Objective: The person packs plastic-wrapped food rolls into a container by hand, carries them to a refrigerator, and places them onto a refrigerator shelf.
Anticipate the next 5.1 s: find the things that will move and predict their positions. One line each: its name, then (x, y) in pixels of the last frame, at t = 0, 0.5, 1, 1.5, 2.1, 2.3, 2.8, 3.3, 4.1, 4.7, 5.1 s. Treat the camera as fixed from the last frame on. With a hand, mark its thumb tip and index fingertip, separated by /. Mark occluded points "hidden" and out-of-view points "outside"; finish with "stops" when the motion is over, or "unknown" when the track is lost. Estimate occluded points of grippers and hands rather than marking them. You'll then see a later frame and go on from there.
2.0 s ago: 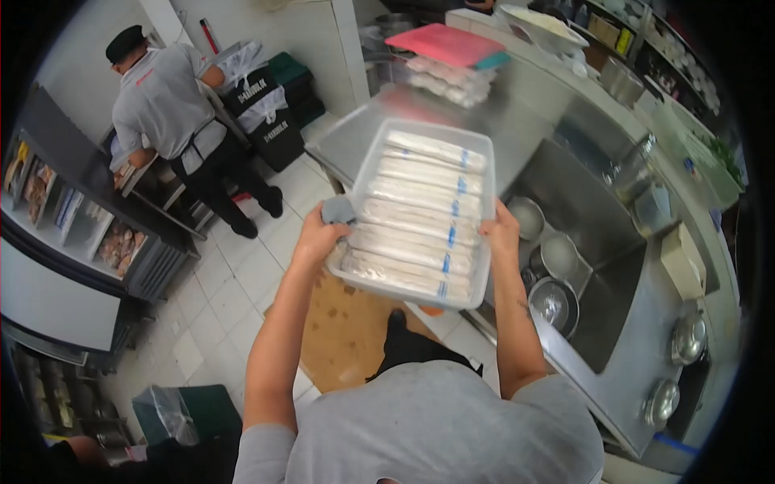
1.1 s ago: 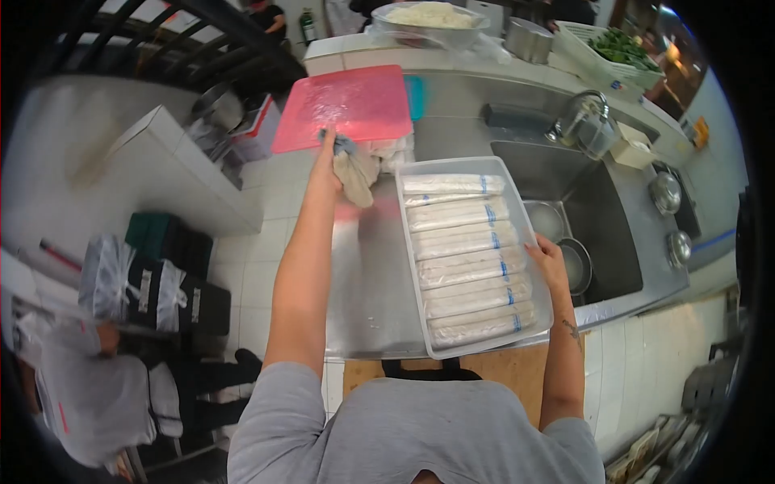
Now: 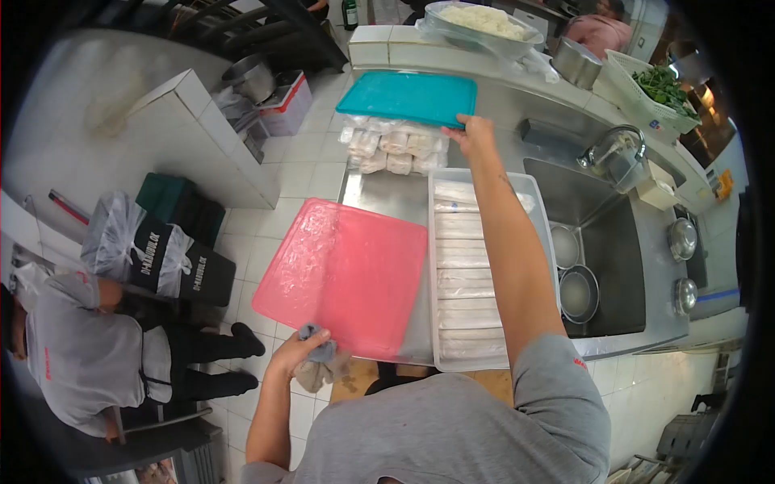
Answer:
beige and gray cloth: (316, 359) (254, 318) (365, 285) (376, 283) stops
pink plastic lid: (343, 278) (365, 270) stops
teal plastic lid: (408, 98) (374, 220) (370, 280) stops
plastic-wrapped food roll: (472, 194) (472, 194) (472, 194) (507, 200) (532, 251) (513, 275) (316, 265) (329, 251) (349, 242) (374, 229) (374, 229)
plastic-wrapped food roll: hidden (411, 103) (411, 103) (411, 103) (411, 103) (411, 103) (411, 103) (411, 103) (427, 109) (514, 213) (526, 245)
left hand: (327, 330)/(329, 333) (244, 297)/(255, 278) (370, 303)/(364, 264) (483, 209)/(490, 188) (505, 252)/(490, 218) (481, 259)/(467, 208) (325, 261)/(311, 252) (345, 240)/(325, 228) (431, 134)/(406, 111) (493, 246)/(487, 198) (499, 281)/(508, 227)
right hand: (457, 112)/(456, 112) (444, 165)/(436, 159) (447, 208)/(441, 188) (514, 244)/(508, 237) (514, 213)/(505, 209) (484, 218)/(470, 205) (539, 238)/(548, 214) (538, 258)/(549, 230) (534, 239)/(535, 226) (523, 207)/(519, 194) (524, 245)/(522, 234)

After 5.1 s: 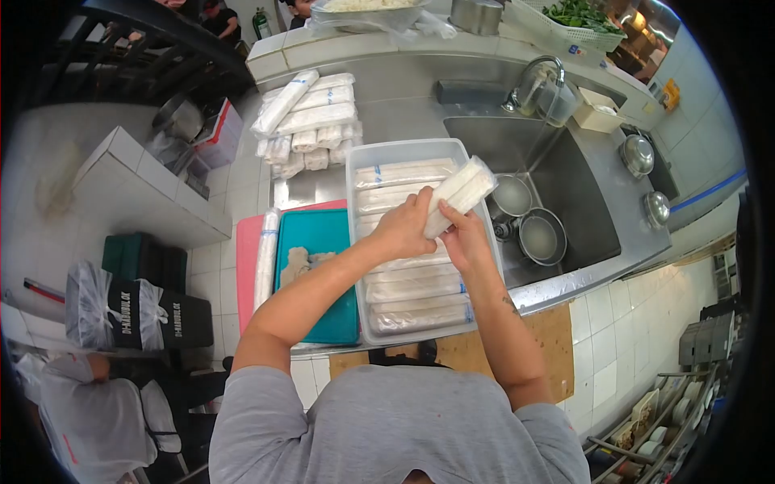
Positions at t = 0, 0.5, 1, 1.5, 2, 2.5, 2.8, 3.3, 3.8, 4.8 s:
plastic-wrapped food roll: (451, 201) (417, 163) (415, 168) (407, 167) stops
plastic-wrapped food roll: (285, 103) (285, 103) (285, 103) (287, 98) (400, 162) (416, 192) stops
plastic-wrapped food roll: (316, 117) (316, 117) (316, 117) (316, 117) (316, 117) (316, 117) (316, 117) (313, 119) (396, 170) (408, 218)
left hand: (431, 244)/(427, 188) (396, 181)/(415, 147) (394, 179)/(403, 158) (292, 116)/(272, 103) (367, 191)/(370, 151) (395, 212)/(397, 186) (371, 172)/(374, 155) (298, 143)/(297, 118) (374, 195)/(376, 159) (353, 157)/(357, 140)
right hand: (445, 201)/(444, 191) (441, 219)/(442, 201) (424, 224)/(427, 207) (424, 189)/(421, 181) (474, 183)/(472, 175) (451, 210)/(451, 190) (453, 207)/(451, 190) (453, 201)/(452, 189) (466, 172)/(448, 168) (465, 225)/(445, 207)

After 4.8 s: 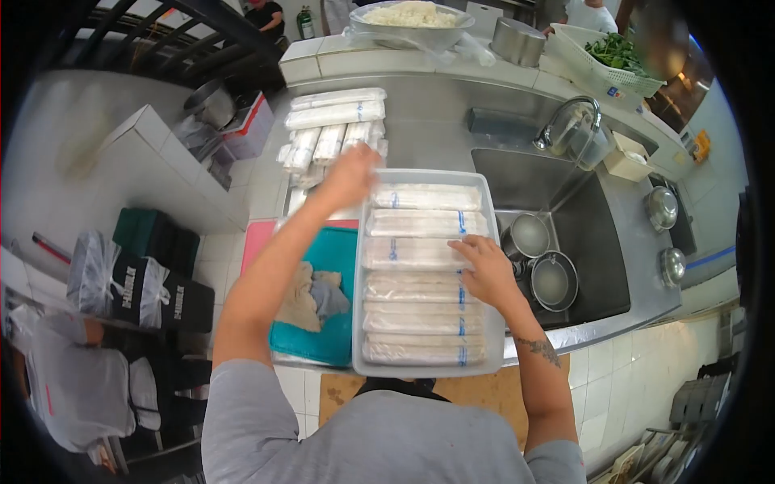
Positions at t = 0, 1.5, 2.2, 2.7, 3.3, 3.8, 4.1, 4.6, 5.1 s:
plastic-wrapped food roll: (334, 115) (433, 292) (427, 284) stops
plastic-wrapped food roll: (338, 98) (338, 98) (336, 101) (356, 142) (439, 338) (428, 323) (425, 319) stops
plastic-wrapped food roll: (302, 149) (302, 149) (302, 149) (302, 149) (302, 149) (302, 149) (302, 149) (304, 131) (307, 135)
left hand: (372, 180)/(377, 163) (411, 307)/(418, 278) (336, 109)/(336, 92) (362, 160)/(351, 142) (422, 349)/(429, 314) (397, 339)/(397, 309) (386, 335)/(389, 310) (309, 148)/(295, 138) (374, 140)/(363, 133)
right hand: (475, 268)/(457, 247) (474, 305)/(465, 292) (492, 284)/(494, 247) (498, 281)/(501, 247) (468, 344)/(460, 317) (465, 336)/(457, 313) (465, 337)/(456, 309) (472, 298)/(483, 280) (492, 288)/(495, 280)

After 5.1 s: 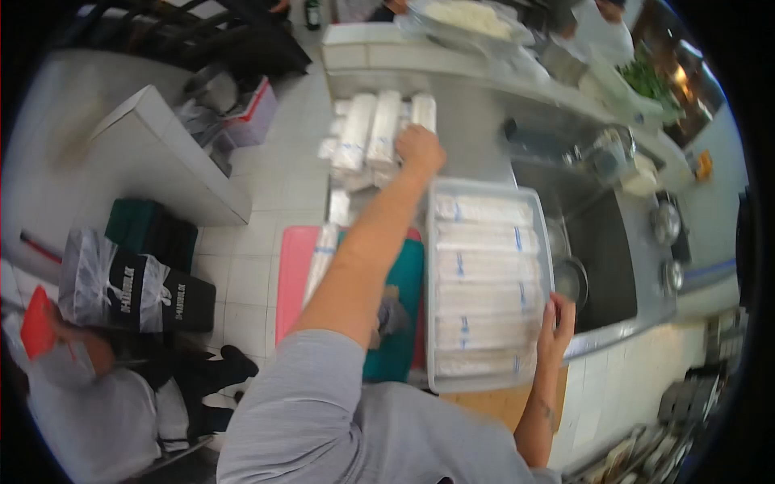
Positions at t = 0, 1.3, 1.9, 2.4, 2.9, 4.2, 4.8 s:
plastic-wrapped food roll: (421, 127) (490, 367) (492, 361) (483, 363) stops
plastic-wrapped food roll: (384, 127) (384, 127) (384, 127) (384, 127) (384, 127) (491, 204) (482, 205)
plastic-wrapped food roll: (354, 131) (354, 131) (354, 131) (354, 131) (354, 131) (354, 131) (393, 119)
left hand: (429, 144)/(416, 135) (444, 376)/(454, 367) (452, 346)/(463, 333) (464, 340)/(476, 312) (460, 293)/(454, 258) (468, 239)/(481, 186) (424, 151)/(409, 130)
right hand: (551, 305)/(553, 298) (521, 371)/(520, 357) (528, 341)/(534, 333) (531, 323)/(539, 296) (500, 294)/(517, 255) (564, 243)/(567, 227) (517, 227)/(517, 211)

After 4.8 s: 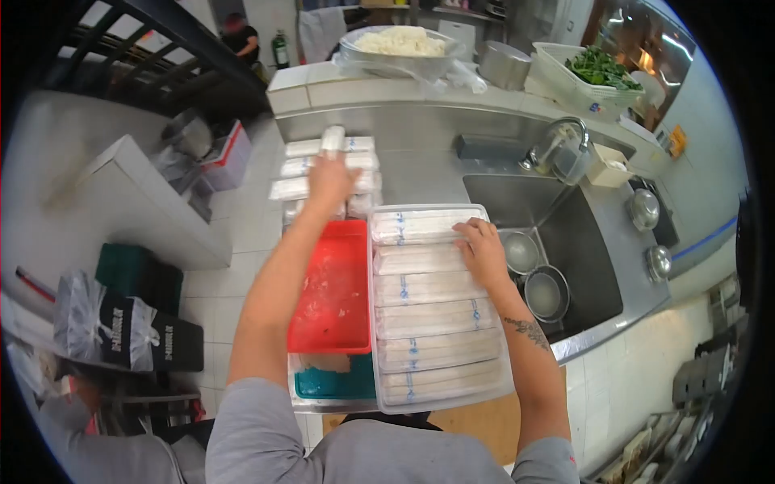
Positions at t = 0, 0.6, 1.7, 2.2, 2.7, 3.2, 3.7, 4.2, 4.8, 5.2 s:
plastic-wrapped food roll: (331, 155) (430, 228) (435, 253) stops
plastic-wrapped food roll: (321, 186) (321, 186) (354, 191) (443, 286) (437, 284) stops
plastic-wrapped food roll: (329, 165) (329, 165) (329, 165) (329, 165) (332, 163) (348, 170) (447, 321) (441, 316) stops
plastic-wrapped food roll: (329, 146) (329, 146) (329, 146) (329, 146) (329, 146) (329, 146) (329, 146) (329, 146) (341, 154) (405, 236)
left hand: (361, 182)/(346, 164) (400, 257)/(411, 213) (339, 223)/(334, 192) (436, 310)/(443, 280) (317, 174)/(321, 160) (332, 191)/(320, 175) (422, 346)/(432, 309) (352, 208)/(354, 193) (324, 172)/(325, 147) (387, 268)/(389, 224)
right hand: (460, 242)/(457, 226) (505, 265)/(510, 246) (501, 274)/(507, 261) (476, 303)/(472, 293) (497, 316)/(512, 292) (512, 311)/(519, 294) (494, 333)/(496, 321) (503, 327)/(509, 309) (511, 327)/(516, 319) (531, 326)/(532, 315)

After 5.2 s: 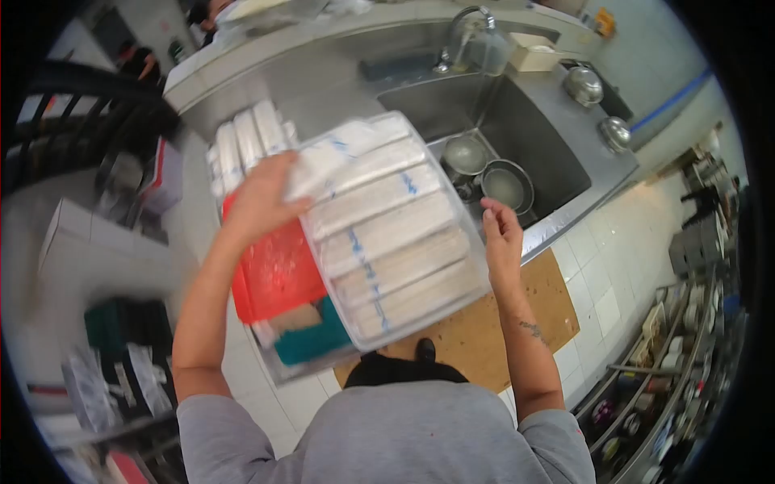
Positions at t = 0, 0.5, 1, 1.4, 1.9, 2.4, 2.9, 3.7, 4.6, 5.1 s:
beige and gray cloth: (292, 319) (292, 319) (292, 319) (292, 319) (292, 319) (292, 319) (292, 319) (292, 319) (292, 319) (288, 289)
red plastic tray: (272, 257) (272, 257) (272, 257) (272, 257) (272, 257) (272, 257) (272, 257) (268, 244) (249, 182) (445, 170)
plastic-wrapped food roll: (317, 163) (403, 266) stops
plastic-wrapped food roll: (270, 129) (270, 129) (270, 129) (260, 128) (278, 122) (432, 273) (422, 302) (414, 296) stops
left hand: (306, 199)/(293, 156) (371, 305)/(359, 275) (232, 191)/(219, 185) (283, 138)/(265, 136) (295, 128)/(285, 134) (381, 314)/(408, 252) (377, 336)/(386, 295) (237, 288)/(222, 284) (212, 273)/(203, 251) (283, 280)/(265, 270)
right hand: (486, 211)/(483, 200) (455, 267)/(445, 247) (460, 238)/(464, 210) (471, 221)/(475, 199) (491, 218)/(489, 206) (517, 223)/(511, 209) (468, 297)/(459, 275) (438, 265)/(436, 227) (334, 213)/(321, 196) (510, 217)/(496, 195)

